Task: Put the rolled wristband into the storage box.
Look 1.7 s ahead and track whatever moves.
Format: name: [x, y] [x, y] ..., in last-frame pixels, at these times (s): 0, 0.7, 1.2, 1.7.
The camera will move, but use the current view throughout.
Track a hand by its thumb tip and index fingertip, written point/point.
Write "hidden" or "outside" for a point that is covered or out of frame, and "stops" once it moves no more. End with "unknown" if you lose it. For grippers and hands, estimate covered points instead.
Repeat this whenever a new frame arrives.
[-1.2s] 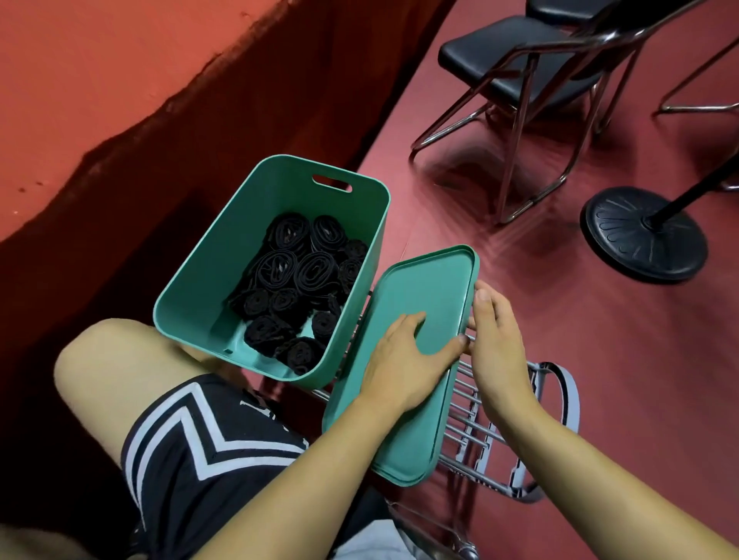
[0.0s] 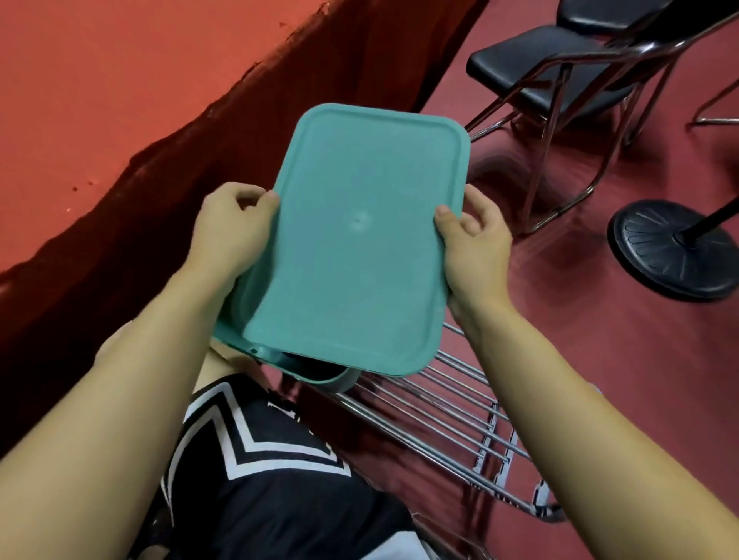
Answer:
teal plastic box lid: [356, 237] [316, 262] [316, 265] [317, 269]
left hand: [274, 189]/[275, 198] [238, 222]/[245, 206] [236, 229]/[247, 215] [240, 245]/[245, 217]
right hand: [437, 215]/[458, 195] [369, 265]/[402, 228] [368, 268]/[398, 226] [354, 273]/[395, 241]

